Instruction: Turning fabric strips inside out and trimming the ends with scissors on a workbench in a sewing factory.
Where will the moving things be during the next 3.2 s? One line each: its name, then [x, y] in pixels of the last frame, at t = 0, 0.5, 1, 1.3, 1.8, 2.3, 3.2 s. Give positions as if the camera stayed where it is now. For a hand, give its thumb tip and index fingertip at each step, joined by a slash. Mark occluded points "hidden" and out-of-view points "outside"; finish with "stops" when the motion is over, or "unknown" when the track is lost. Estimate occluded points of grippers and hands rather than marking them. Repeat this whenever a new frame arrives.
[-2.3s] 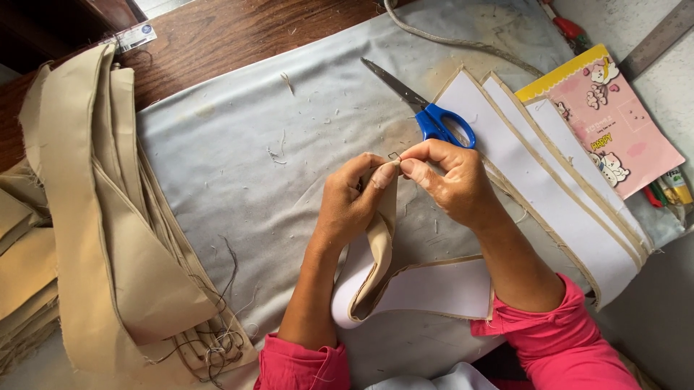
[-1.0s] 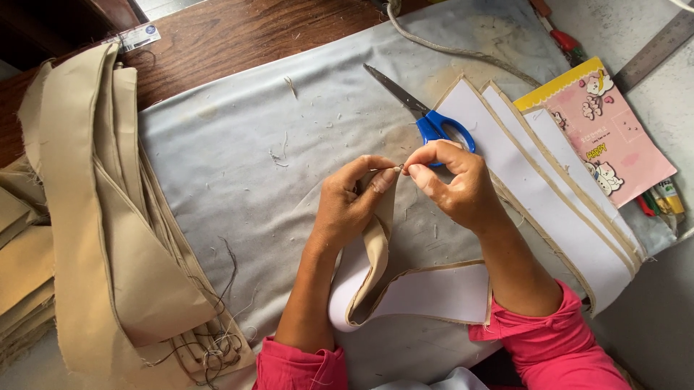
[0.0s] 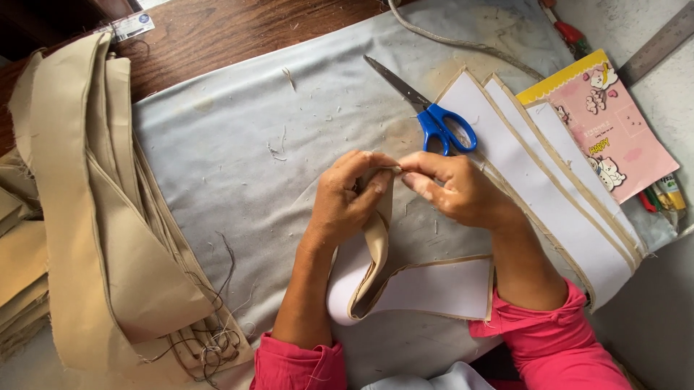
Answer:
left hand: [388, 174]/[395, 163] [403, 184]/[407, 173] [411, 194]/[416, 192] [407, 189]/[411, 176] [398, 172]/[406, 168] [395, 174]/[398, 163] [353, 162]/[352, 142]
right hand: [409, 178]/[390, 172] [460, 143]/[466, 159] [462, 144]/[471, 154] [453, 156]/[451, 174] [450, 143]/[431, 149] [419, 157]/[407, 156] [390, 180]/[376, 171]

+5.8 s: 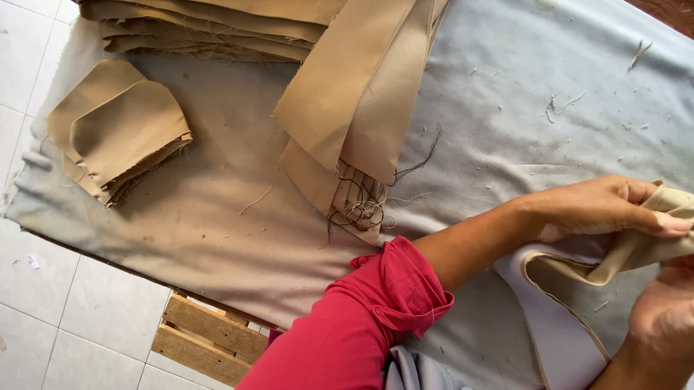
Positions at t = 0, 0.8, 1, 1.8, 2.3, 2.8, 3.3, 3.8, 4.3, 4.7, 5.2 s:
beige fabric strip with white lining: [537, 265] [545, 291] [551, 292] [523, 296] [539, 288] [551, 295] [542, 318] [562, 293] [564, 295] [546, 286] [548, 285]
left hand: [682, 233]/[678, 235] [668, 255]/[676, 252] [678, 259]/[686, 252] [645, 229]/[651, 229] [646, 216]/[679, 196] [671, 231]/outside outside outside outside [648, 270]/outside [645, 277]/outside
right hand: outside/[692, 202] outside/[687, 255] outside/[689, 252] [665, 228]/[689, 235] [665, 237]/[688, 239] [682, 244]/outside outside [646, 275]/[634, 240] outside outside outside

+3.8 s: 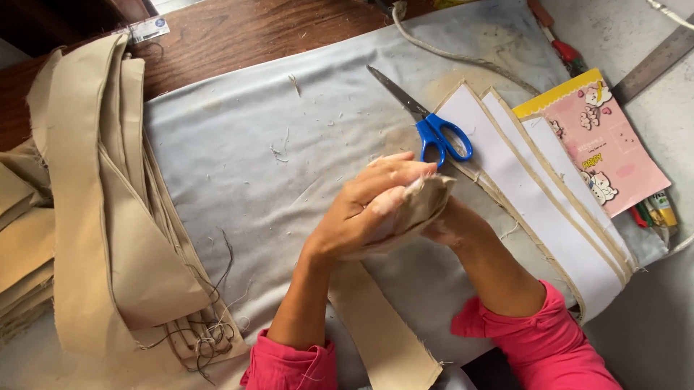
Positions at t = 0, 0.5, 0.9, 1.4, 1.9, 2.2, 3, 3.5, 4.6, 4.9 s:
beige fabric strip with white lining: [352, 276] [353, 277] [350, 275] [350, 274] [346, 279] [346, 282] [307, 239] [349, 219] [318, 228] [317, 225]
left hand: [403, 193]/[428, 161] [397, 174]/[401, 152] [403, 201]/[408, 167] [401, 209]/[401, 139] [392, 215]/[394, 156] [392, 225]/[392, 162] [385, 171]/[392, 181] [458, 203]/[445, 224] [384, 153]/[394, 169] [372, 148]/[386, 160]
right hand: [398, 210]/[388, 187] [410, 170]/[417, 158] [416, 166]/[419, 166] [410, 186]/[403, 182] [398, 200]/[398, 199] [393, 196]/[397, 201] [414, 176]/[407, 195] [438, 149]/[433, 161] [447, 141]/[431, 159] [434, 156]/[418, 154]

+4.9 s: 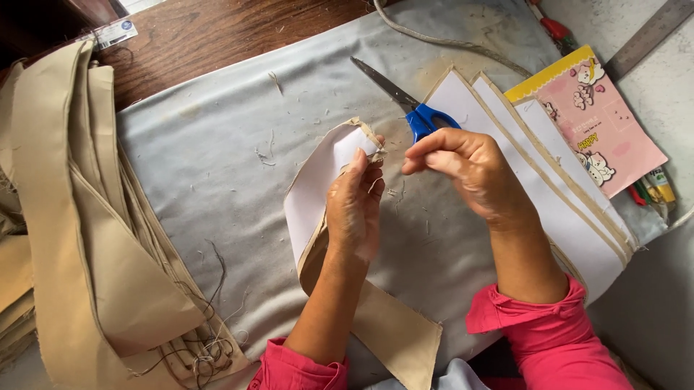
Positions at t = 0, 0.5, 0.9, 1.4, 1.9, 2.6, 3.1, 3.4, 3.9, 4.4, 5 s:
beige fabric strip with white lining: [308, 233] [301, 233] [244, 236] [303, 227] [328, 280] [270, 254] [315, 261] [254, 255] stops
blue-handled scissors: [415, 109] [417, 123] [373, 136] [467, 91] [426, 128] [412, 136] [375, 159] [344, 182] [338, 186] stops
left hand: [360, 148]/[376, 159] [361, 148]/[375, 154] [258, 144]/[286, 133] [406, 183]/[408, 210] [394, 227]/[379, 136] [382, 205]/[395, 165] [297, 144]/[297, 140] [278, 142]/[277, 137] [278, 142]/[277, 136] [274, 142]/[273, 137] [268, 140]/[269, 134]
right hand: [426, 151]/[409, 151] [429, 157]/[440, 141] [386, 187]/[375, 176] [426, 147]/[431, 132] [413, 203]/[400, 168] [396, 203]/[397, 178] [368, 215]/[372, 190] [350, 240]/[350, 213] [343, 239]/[346, 223] [343, 238]/[348, 226] [346, 235]/[353, 227]

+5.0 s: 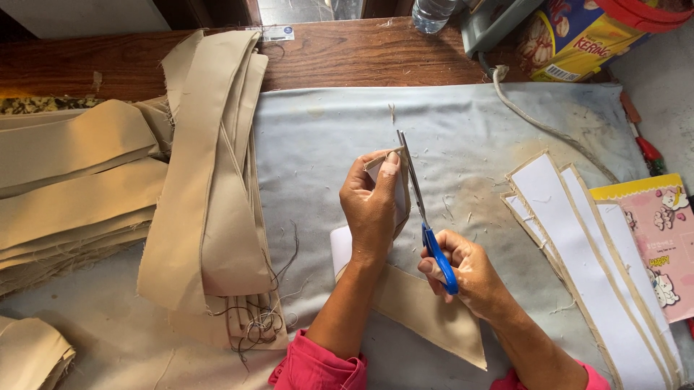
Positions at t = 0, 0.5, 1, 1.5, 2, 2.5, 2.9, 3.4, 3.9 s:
beige fabric strip with white lining: [342, 249] [341, 250] [343, 248] [343, 247] [385, 287] [405, 274] [398, 288] [436, 292] [441, 294]
blue-handled scissors: [425, 221] [430, 217] [436, 214] [505, 176] [517, 169] stops
left hand: [395, 158]/[394, 153] [396, 157]/[395, 152] [407, 160]/[404, 155] [424, 166]/[424, 158] [441, 178]/[426, 148] [429, 176]/[431, 169] [445, 186]/[444, 172] [424, 172]/[423, 177] [417, 165]/[420, 171]
right hand: [418, 263]/[423, 258] [422, 260]/[428, 254] [432, 259]/[431, 245] [512, 211]/[537, 183] [438, 195]/[439, 193] [470, 184]/[472, 172] [443, 217]/[442, 194] [454, 199]/[455, 186] [458, 187]/[457, 185]

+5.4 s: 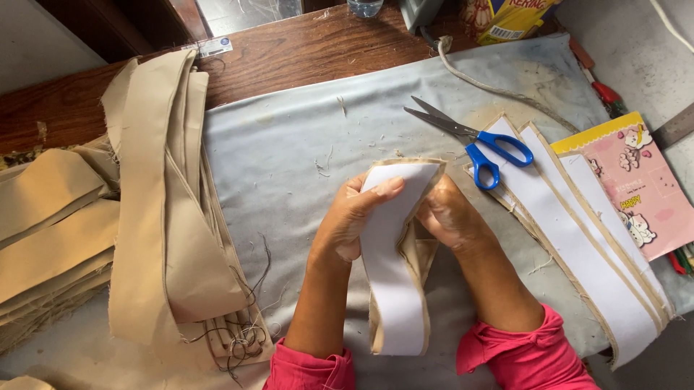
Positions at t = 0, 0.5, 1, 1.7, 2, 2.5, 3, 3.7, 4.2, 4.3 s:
beige fabric strip with white lining: [397, 287] [420, 270] [418, 271] [399, 277] [392, 291] [401, 273] [402, 277] [381, 269] [396, 275] [387, 279]
left hand: [407, 180]/[401, 180] [409, 184]/[409, 178] [397, 194]/[393, 188] [374, 177]/[372, 164] [363, 166]/[351, 170] [394, 181]/[379, 160] [372, 177]/[360, 163] [361, 169]/[351, 164] [388, 191]/[405, 157] [407, 193]/[404, 158]
right hand: [422, 173]/[408, 168] [414, 179]/[408, 174] [419, 175]/[415, 175] [387, 208]/[392, 212] [367, 220]/[373, 226] [396, 187]/[393, 186] [389, 214]/[374, 196] [381, 211]/[375, 204] [423, 164]/[421, 165] [418, 166]/[417, 168]

